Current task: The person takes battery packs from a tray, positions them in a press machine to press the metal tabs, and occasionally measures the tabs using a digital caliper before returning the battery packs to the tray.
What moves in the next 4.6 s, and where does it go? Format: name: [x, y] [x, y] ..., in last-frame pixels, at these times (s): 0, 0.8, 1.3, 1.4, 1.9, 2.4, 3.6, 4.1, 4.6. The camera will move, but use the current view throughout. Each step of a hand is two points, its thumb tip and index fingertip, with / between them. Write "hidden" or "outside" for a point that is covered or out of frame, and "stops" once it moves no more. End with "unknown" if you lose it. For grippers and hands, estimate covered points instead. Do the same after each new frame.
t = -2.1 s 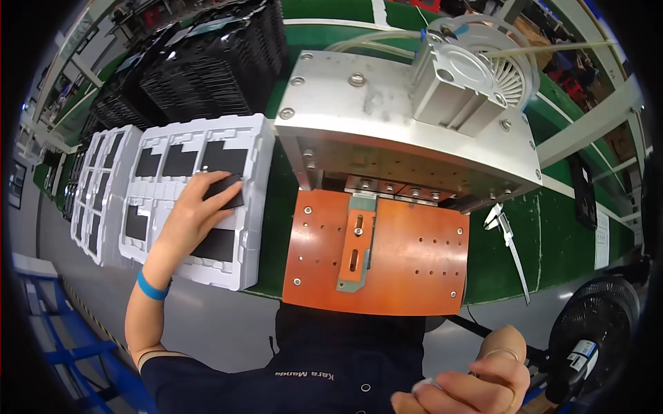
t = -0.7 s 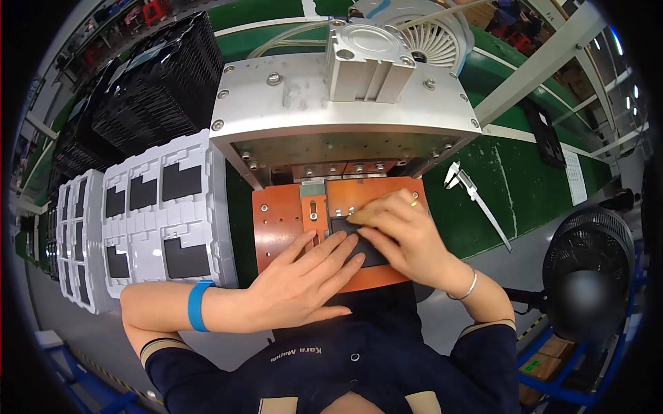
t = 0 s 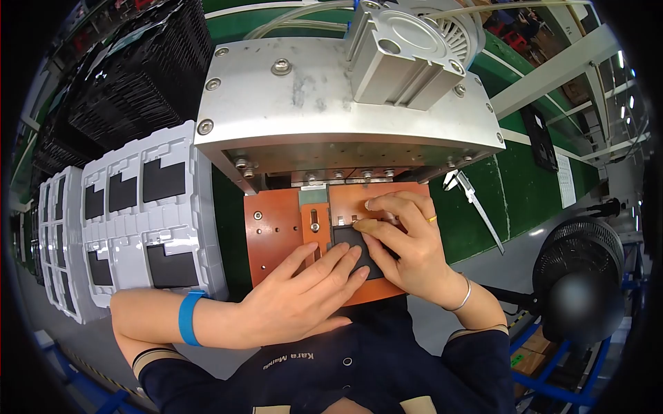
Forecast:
black battery pack: [357, 252] [366, 254] [361, 215] [360, 215] [358, 218] [358, 221] [366, 245] [362, 245] [372, 248]
left hand: [344, 321]/[361, 272] [344, 327]/[359, 271] [344, 305]/[351, 238] [343, 304]/[352, 242] [343, 304]/[351, 244] [344, 300]/[351, 245] [342, 304]/[350, 258] [339, 301]/[348, 258] [335, 299]/[351, 263]
right hand: [372, 235]/[364, 219] [380, 279]/[379, 240] [373, 245]/[374, 217] [373, 244]/[374, 218] [371, 249]/[375, 223] [372, 246]/[378, 225] [372, 246]/[377, 226] [377, 221]/[366, 206] [376, 276]/[383, 232]

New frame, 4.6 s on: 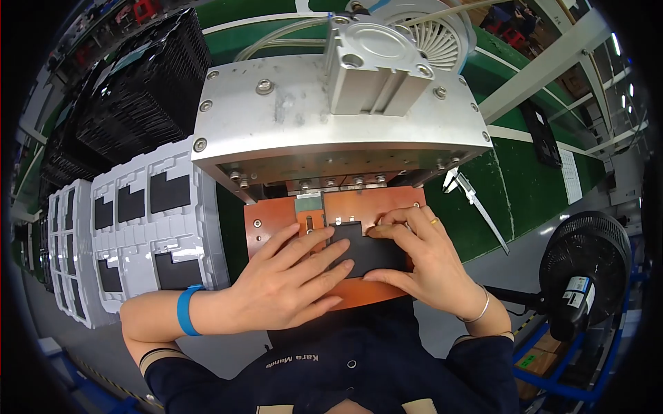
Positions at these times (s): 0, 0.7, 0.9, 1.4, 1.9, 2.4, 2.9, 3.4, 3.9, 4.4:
black battery pack: [368, 252] [406, 218] [396, 255] [181, 249] [136, 279] stops
black battery pack: [178, 273] [178, 273] [178, 273] [178, 273] [178, 273] [169, 273] [281, 265] [357, 252] [351, 250] [362, 250]
black battery pack: [109, 277] [109, 277] [109, 277] [109, 277] [109, 277] [119, 276] [147, 239] [155, 221] stops
left hand: [332, 302]/[347, 266] [353, 273]/[362, 249] [347, 276]/[349, 252] [161, 251]/[167, 242] [126, 275]/[123, 286] [113, 256]/[110, 261] [150, 207]/[144, 218] [315, 305]/[304, 275] [338, 325]/[347, 275] [337, 326]/[347, 273]
right hand: [372, 279]/[377, 235] [416, 226]/[402, 214] [407, 272]/[394, 251] [424, 237]/[427, 215] [268, 303]/[251, 294] [186, 281]/[184, 255] [306, 268]/[297, 238] [368, 242]/[367, 229] [360, 233]/[347, 210] [372, 262]/[374, 230]

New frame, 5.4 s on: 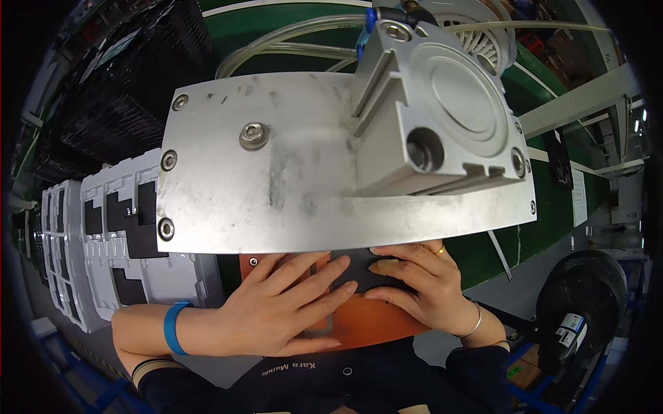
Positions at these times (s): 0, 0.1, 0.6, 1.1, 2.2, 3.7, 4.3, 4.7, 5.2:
black battery pack: [363, 269] [362, 271] [363, 274] [363, 274] [362, 273] [317, 349] [116, 291] [97, 281] [104, 288]
left hand: [336, 344]/[348, 291] [335, 343]/[349, 291] [332, 343]/[349, 290] [332, 341]/[350, 289] [331, 338]/[349, 291] [290, 355]/[271, 358] [99, 300]/[102, 292] [79, 275]/[86, 275] [108, 301]/[102, 283]
right hand: [372, 296]/[377, 271] [369, 297]/[377, 268] [369, 298]/[378, 270] [369, 297]/[378, 271] [372, 294]/[380, 273] [411, 258]/[416, 235] [415, 249]/[422, 226] [177, 311]/[158, 299] [154, 251]/[138, 232]

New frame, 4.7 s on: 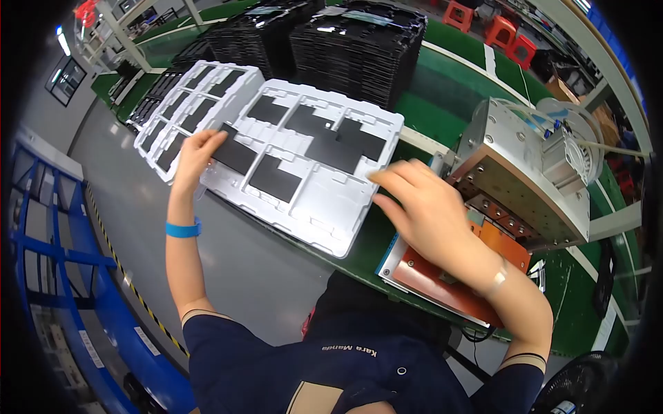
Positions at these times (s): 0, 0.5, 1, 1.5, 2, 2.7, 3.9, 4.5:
black battery pack: [334, 152] [325, 149] [483, 244] [486, 269] [483, 265] [495, 245] [488, 251] [487, 252]
left hand: [223, 133]/[224, 140] [233, 173]/[236, 158] [252, 157]/[254, 121] [439, 312]/[470, 285] [439, 312]/[466, 280] [449, 292]/[477, 257] [450, 291]/[472, 262] [449, 290]/[474, 262]
right hand: [379, 201]/[378, 182] [334, 166]/[335, 143] [480, 279]/[493, 246] [491, 264]/[494, 251] [483, 264]/[486, 244] [485, 271]/[498, 252] [483, 274]/[495, 260] [481, 274]/[494, 260]

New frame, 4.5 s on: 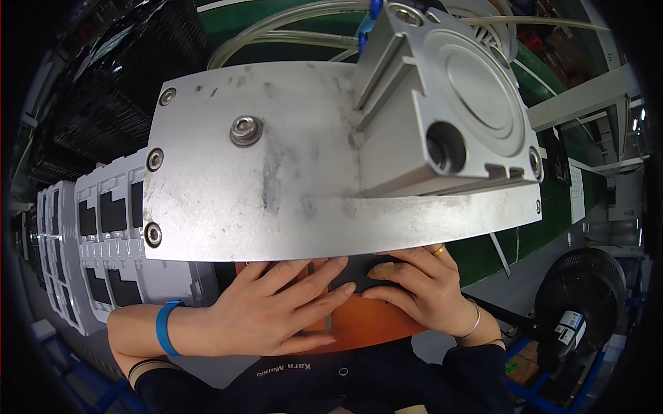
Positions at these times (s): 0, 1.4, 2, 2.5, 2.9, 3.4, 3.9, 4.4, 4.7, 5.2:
black battery pack: [124, 291] [124, 291] [124, 291] [124, 291] [117, 288] [89, 326] [54, 250] [56, 261] stops
black battery pack: [97, 288] [97, 288] [97, 288] [97, 288] [81, 294] [72, 347] [64, 291] [67, 307] stops
black battery pack: [360, 271] [141, 331] [158, 343] [158, 343] [160, 323] [110, 332] [49, 213] stops
white plastic battery tray: [131, 248] [131, 248] [138, 222] [140, 211] [130, 209] [87, 244] [56, 232] [59, 230] [57, 243] [57, 239]
left hand: [328, 339]/[346, 292] [137, 294]/[136, 289] [80, 245]/[80, 249] [81, 216]/[83, 235] [60, 228]/[69, 223] [42, 293]/[47, 281] [51, 297]/[54, 289] [70, 295]/[63, 301] [69, 310]/[65, 311] [69, 306]/[64, 307]
right hand: [367, 296]/[377, 273] outside unknown

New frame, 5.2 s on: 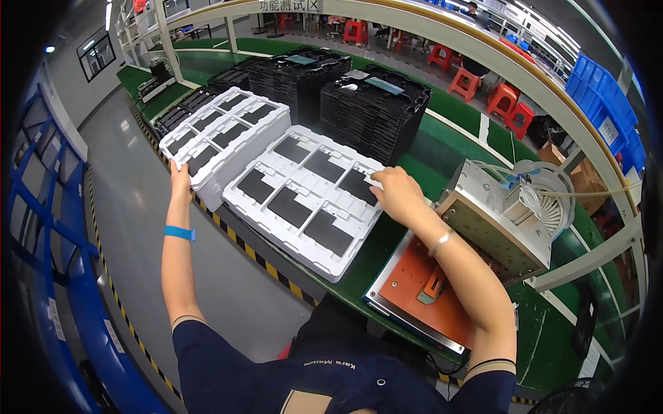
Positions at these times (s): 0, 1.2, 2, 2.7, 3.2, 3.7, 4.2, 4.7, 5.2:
black battery pack: [359, 186] [356, 183] [468, 298] [454, 293] [457, 290] [464, 283] [465, 277] [463, 278] [461, 280]
black battery pack: [292, 150] [294, 148] [344, 199] [339, 196] stops
left hand: [185, 162]/[174, 158] [312, 153]/[309, 150] [371, 188]/[363, 191] [424, 325]/[445, 301] [428, 321]/[449, 302] [424, 321]/[450, 290] [430, 314]/[452, 285] unknown
right hand: [370, 190]/[374, 183] [355, 198]/[369, 182] [469, 304]/[476, 295] [457, 297]/[460, 275] [458, 292]/[459, 274] [456, 307]/[468, 289] [459, 298]/[469, 282] stops

